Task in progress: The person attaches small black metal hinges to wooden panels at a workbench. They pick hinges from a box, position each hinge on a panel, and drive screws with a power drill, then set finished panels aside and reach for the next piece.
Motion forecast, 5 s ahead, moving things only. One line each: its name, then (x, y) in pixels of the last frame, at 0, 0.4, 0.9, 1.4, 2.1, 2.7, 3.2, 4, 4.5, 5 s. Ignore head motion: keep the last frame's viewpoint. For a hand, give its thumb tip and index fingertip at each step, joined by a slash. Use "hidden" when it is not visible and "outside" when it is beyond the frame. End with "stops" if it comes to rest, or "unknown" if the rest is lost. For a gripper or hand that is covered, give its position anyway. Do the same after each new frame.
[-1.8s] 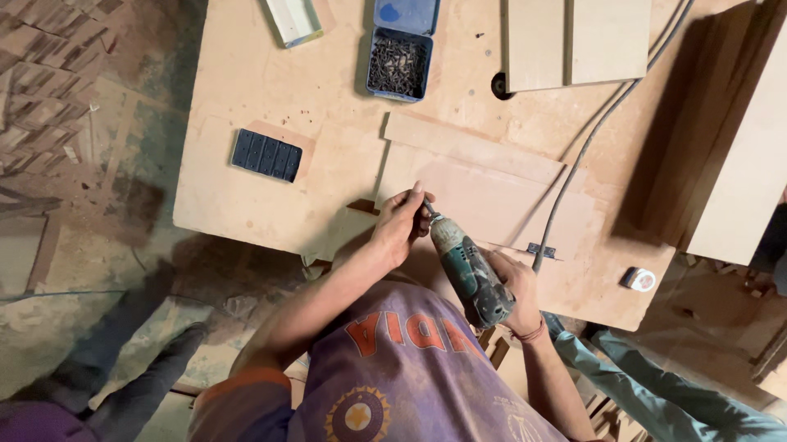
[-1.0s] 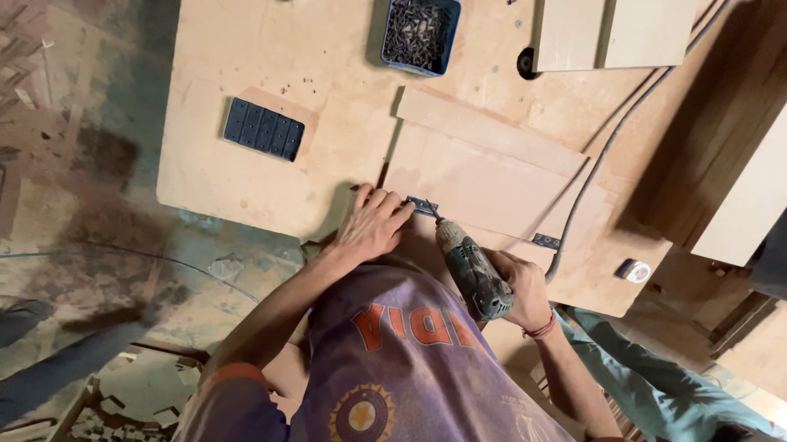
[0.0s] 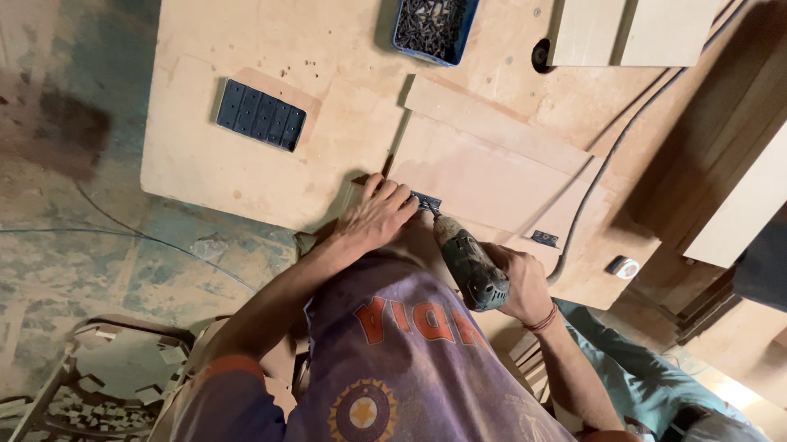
teal corded power drill: (471, 264) (472, 264) (469, 264) (463, 254) (502, 250) (471, 276) (473, 281) (461, 265) (462, 258) (467, 255)
left hand: (401, 212)/(412, 201) (406, 214)/(411, 206) (403, 216)/(413, 206) (402, 213)/(411, 203) (367, 167)/(370, 151) (413, 189)/(416, 187) (419, 195)/(416, 198) (404, 211)/(403, 207) (405, 211)/(395, 176) (421, 247)/(411, 191)
right hand: (468, 285)/(475, 245) (494, 283)/(504, 245) (487, 277)/(488, 237) (474, 264)/(474, 238) (499, 275)/(505, 235) (479, 289)/(479, 252) (479, 293)/(477, 257) (463, 284)/(463, 245) (464, 277)/(464, 241) (472, 275)/(474, 236)

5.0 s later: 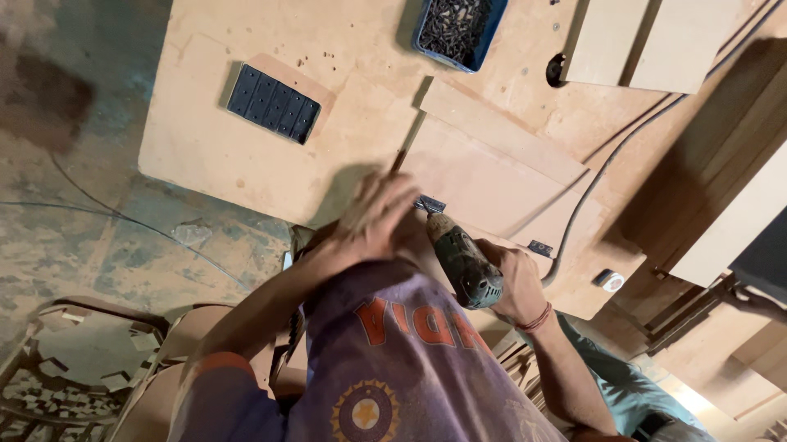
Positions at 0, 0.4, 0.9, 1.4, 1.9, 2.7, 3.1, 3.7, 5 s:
teal corded power drill: (465, 262) (460, 247) (459, 237) (456, 237) (501, 237) (664, 121) (640, 140) stops
plain wooden support panel: (416, 246) (416, 246) (416, 246) (416, 246) (416, 246) (416, 246) (416, 246) (381, 229) (271, 219)
left hand: (424, 251)/(419, 195) (496, 313)/(503, 278) (492, 296)/(498, 267) (489, 294)/(495, 262) (409, 221)/(408, 179) (410, 211)/(413, 199) (403, 211)/(404, 194) (337, 224)/(309, 187) (424, 215)/(420, 209)
right hand: (470, 282)/(475, 244) (480, 282)/(474, 249) (479, 273)/(469, 239) (475, 272)/(468, 236) (512, 253)/(516, 212) (647, 136)/(690, 122) (605, 165)/(657, 152) (429, 241)/(445, 247) (545, 263)/(544, 253)

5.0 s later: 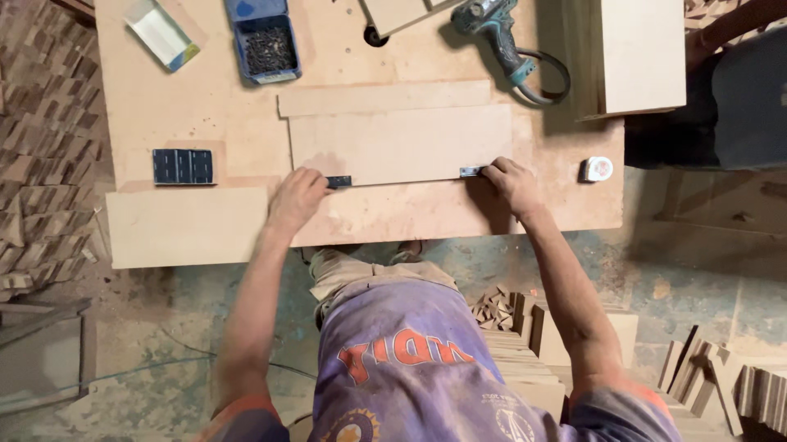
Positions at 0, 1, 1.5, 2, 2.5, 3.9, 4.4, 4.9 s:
wooden panel with two black hinges: (401, 146) (437, 207) (410, 288) (380, 333) (380, 412) (394, 411) (393, 408) (393, 403)
left hand: (335, 188)/(327, 184) (347, 260)/(369, 250) (374, 321)/(404, 303) (403, 340)/(419, 321) (363, 372)/(381, 362) (404, 384)/(409, 362) (405, 378)/(404, 359) (383, 346)/(378, 343)
right hand: (487, 176)/(477, 167) (416, 225)/(414, 229) (373, 321)/(379, 313) (360, 383)/(368, 378) (368, 430)/(376, 431) (398, 395)/(396, 409) (394, 380)/(398, 393) (399, 386)/(392, 401)

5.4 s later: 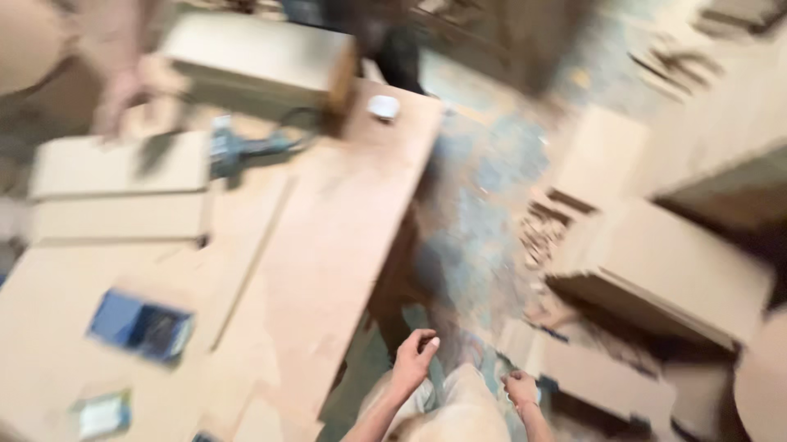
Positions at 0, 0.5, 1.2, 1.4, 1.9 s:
pale rectangular wooden panel: (120, 166) (120, 166) (106, 154) (113, 155) (112, 144)
left hand: (437, 339)/(434, 332) (294, 367)/(290, 361) (293, 274)/(273, 278) (292, 276)/(274, 280) (297, 278)/(279, 281)
right hand: (492, 357)/(499, 361) (372, 289)/(374, 278) (168, 195)/(140, 142) (160, 195)/(132, 131) (141, 153)/(143, 132)

